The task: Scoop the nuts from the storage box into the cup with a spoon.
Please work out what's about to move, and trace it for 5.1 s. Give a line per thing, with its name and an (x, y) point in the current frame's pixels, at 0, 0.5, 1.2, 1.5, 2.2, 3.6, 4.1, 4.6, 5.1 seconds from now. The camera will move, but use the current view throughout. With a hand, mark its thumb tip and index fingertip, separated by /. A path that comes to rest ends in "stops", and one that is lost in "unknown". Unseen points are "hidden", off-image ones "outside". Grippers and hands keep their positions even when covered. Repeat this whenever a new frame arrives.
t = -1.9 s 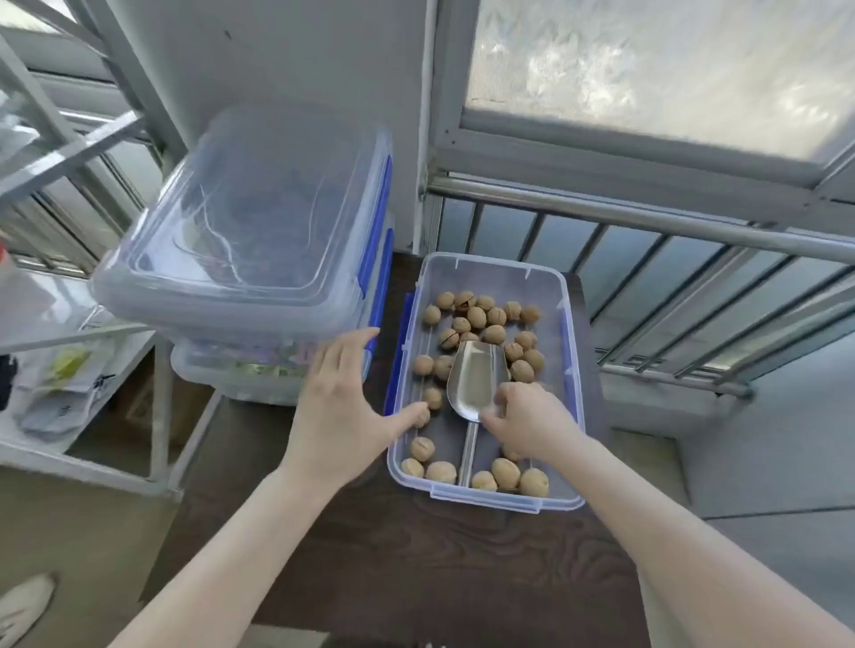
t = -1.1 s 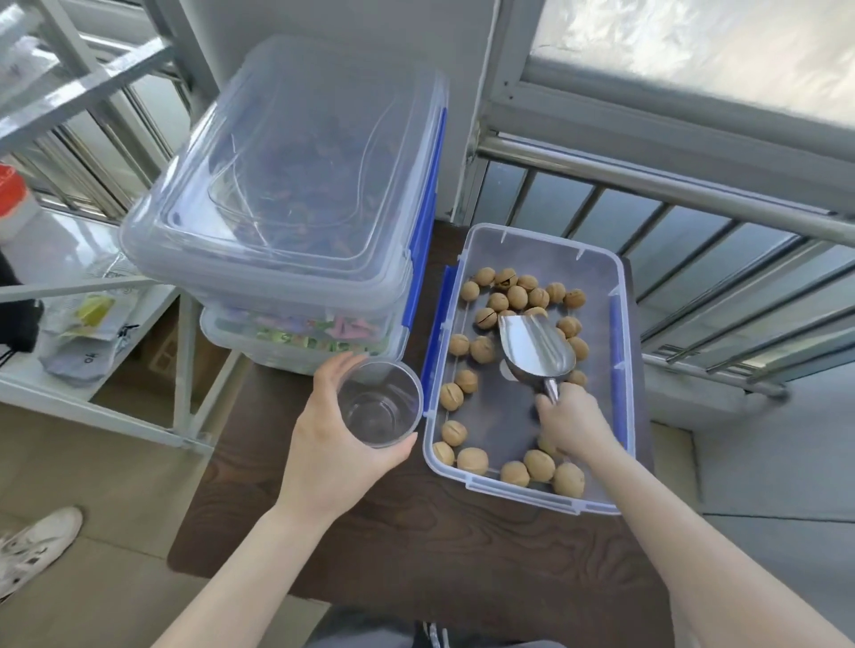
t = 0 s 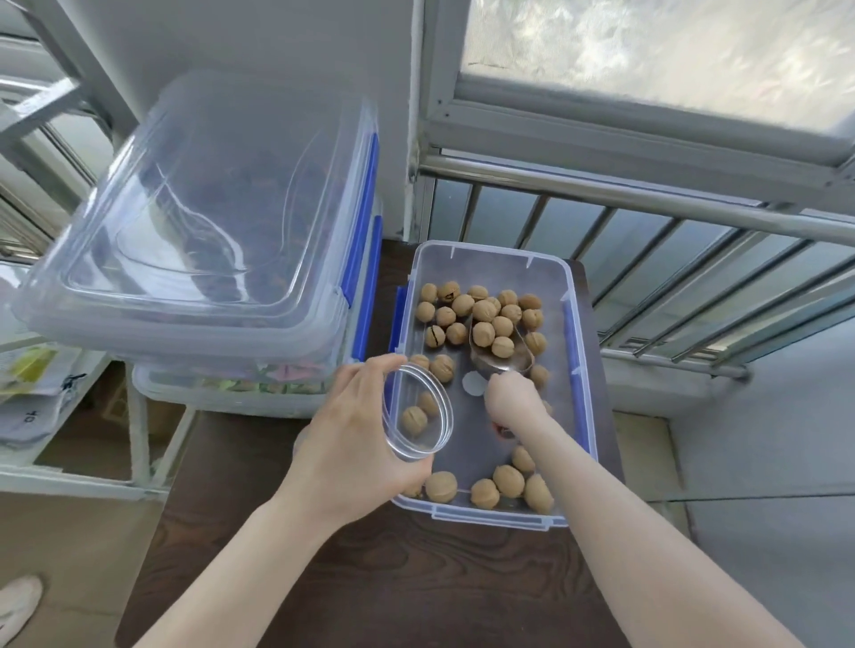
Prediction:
clear plastic cup: (409, 414) (414, 410) (438, 365) (415, 392) (407, 385) (444, 359) (480, 386) (486, 396) (491, 387)
metal scoop: (501, 355) (497, 334) (580, 370) (570, 410) (492, 428) (555, 312) (600, 396) (654, 404) (576, 450)
scoopful of walnuts: (496, 334) (496, 315) (562, 373) (522, 404) (404, 396) hidden hidden hidden hidden
scoopful of walnuts: hidden hidden hidden hidden hidden (540, 304) (571, 393) (471, 403) (481, 400)
left hand: (435, 459)/(408, 357) (453, 450)/(429, 347) (492, 403)/(486, 304) (492, 442)/(494, 351) (443, 433)/(400, 328) (489, 399)/(451, 291) (534, 435)/(514, 328) (523, 453)/(486, 337) (536, 438)/(475, 333)
right hand: (501, 411)/(496, 413) (488, 359)/(482, 376) (646, 414)/(697, 438) (639, 430)/(714, 449) (526, 437)/(540, 458) (596, 364)/(609, 394) (680, 426)/(761, 445) (766, 430)/(843, 449) (618, 433)/(634, 451)

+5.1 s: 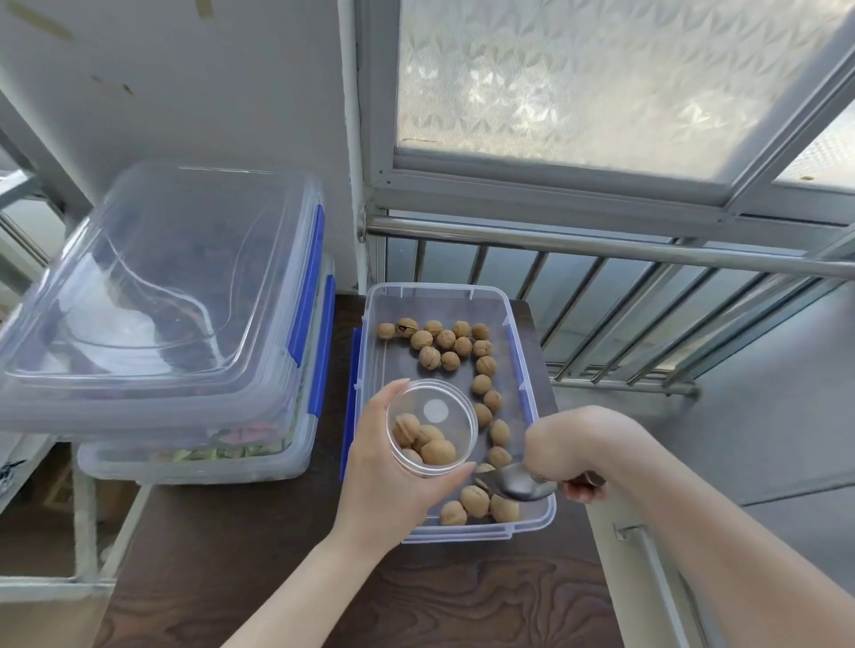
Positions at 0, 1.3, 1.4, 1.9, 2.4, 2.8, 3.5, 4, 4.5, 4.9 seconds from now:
clear plastic cup: (430, 429) (426, 430) (425, 429) (423, 370) (412, 412) (411, 421) (379, 405) (400, 436) (408, 436) (412, 412)
metal scoop: (518, 481) (473, 364) (477, 364) (534, 337) (507, 403) (493, 406) (535, 355) (462, 389) (434, 359) (464, 348)
scoopful of walnuts: (423, 442) (420, 446) (420, 445) (414, 392) hidden hidden hidden hidden hidden hidden
scoopful of walnuts: hidden (470, 359) (475, 361) (518, 332) (478, 408) (435, 416) (382, 409) (402, 441) (409, 444) (412, 420)
pair of walnuts: hidden hidden hidden hidden hidden hidden hidden hidden (429, 346) (454, 335)
left hand: (476, 473)/(414, 380) (466, 473)/(417, 390) (466, 470)/(415, 389) (461, 407)/(412, 323) (451, 454)/(422, 358) (454, 462)/(409, 369) (436, 442)/(366, 362) (453, 479)/(389, 390) (461, 485)/(398, 392) (464, 459)/(398, 370)
right hand: (555, 460)/(567, 476) (473, 397)/(469, 411) (476, 399)/(471, 417) (575, 380)/(591, 411) (569, 413)/(641, 428) (540, 399)/(615, 419) (605, 364)/(676, 395) (483, 405)/(499, 423) (440, 388)/(445, 403) (479, 388)/(494, 419)

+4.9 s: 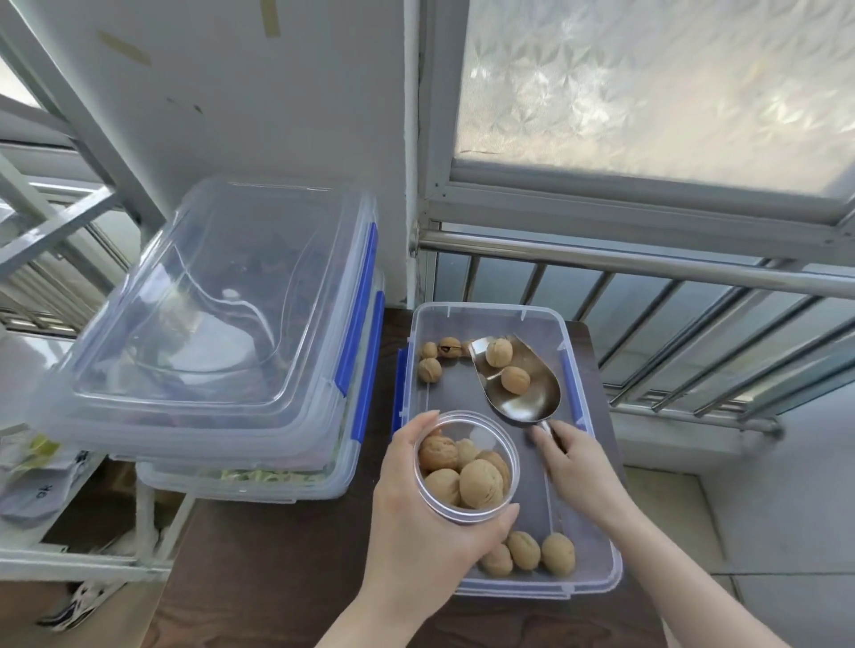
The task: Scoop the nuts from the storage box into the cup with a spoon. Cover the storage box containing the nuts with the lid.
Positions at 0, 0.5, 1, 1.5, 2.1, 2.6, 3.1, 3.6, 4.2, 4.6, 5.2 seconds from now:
clear plastic cup: (464, 468) (500, 464) (482, 469) (471, 468) (338, 516) (326, 539) (332, 542) (322, 551) stops
metal scoop: (520, 386) (600, 475) (665, 488) (613, 422) (517, 396) (496, 419) (487, 419) stops
clear plastic box lid: (216, 310) (216, 310) (216, 310) (216, 310) (216, 310) (216, 310) (216, 310) (216, 310) (220, 306) (433, 298) (513, 442)
scoopful of walnuts: (462, 473) (489, 456) (471, 482) (462, 481) (340, 519) (329, 541) (335, 542) (323, 547) stops
pair of walnuts: (508, 366) (567, 471) (480, 467) (470, 466) (338, 513) (325, 537) (332, 541) (318, 549) stops
left hand: (519, 522)/(449, 415) (542, 506)/(498, 408) (532, 516)/(470, 418) (527, 516)/(458, 416) (399, 554)/(318, 463) (373, 569)/(309, 495) (379, 577)/(313, 494) (86, 371)/(32, 328) (90, 338)/(93, 329) (315, 373)/(296, 332) (439, 508)/(401, 474)
right hand: (533, 427)/(549, 462) (698, 507)/(785, 555) outside/(822, 568) (686, 470)/(736, 531) (516, 437)/(527, 453) (491, 466)/(503, 478) (484, 467)/(497, 475) (333, 318)/(362, 315) (286, 326)/(349, 299) (548, 347)/(559, 310) (595, 477)/(612, 436)

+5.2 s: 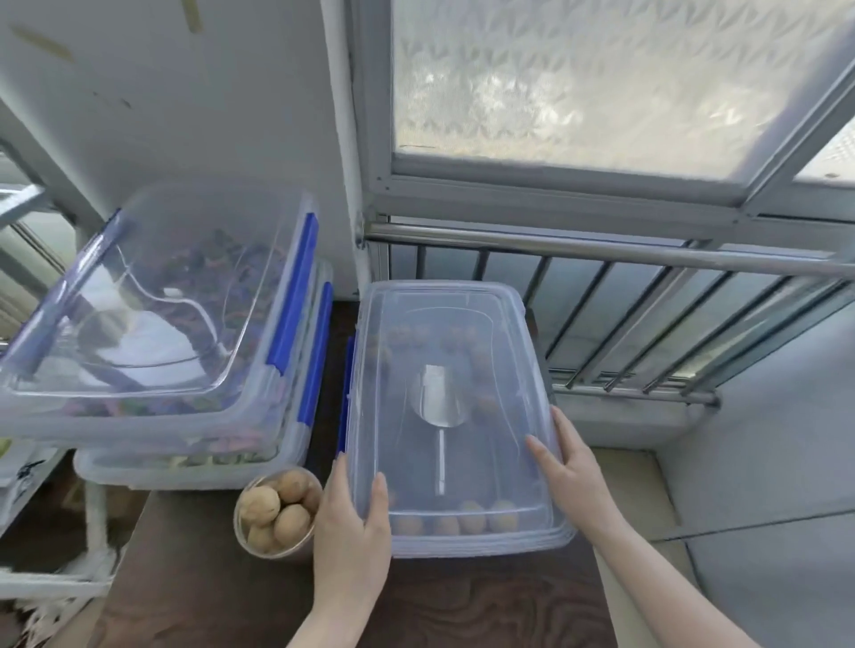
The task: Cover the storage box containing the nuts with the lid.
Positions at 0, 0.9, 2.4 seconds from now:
left hand: (379, 476)/(346, 449) (371, 479)/(346, 455) (369, 427)/(337, 401)
right hand: (527, 438)/(545, 402) (512, 440)/(532, 405) (501, 410)/(514, 400)

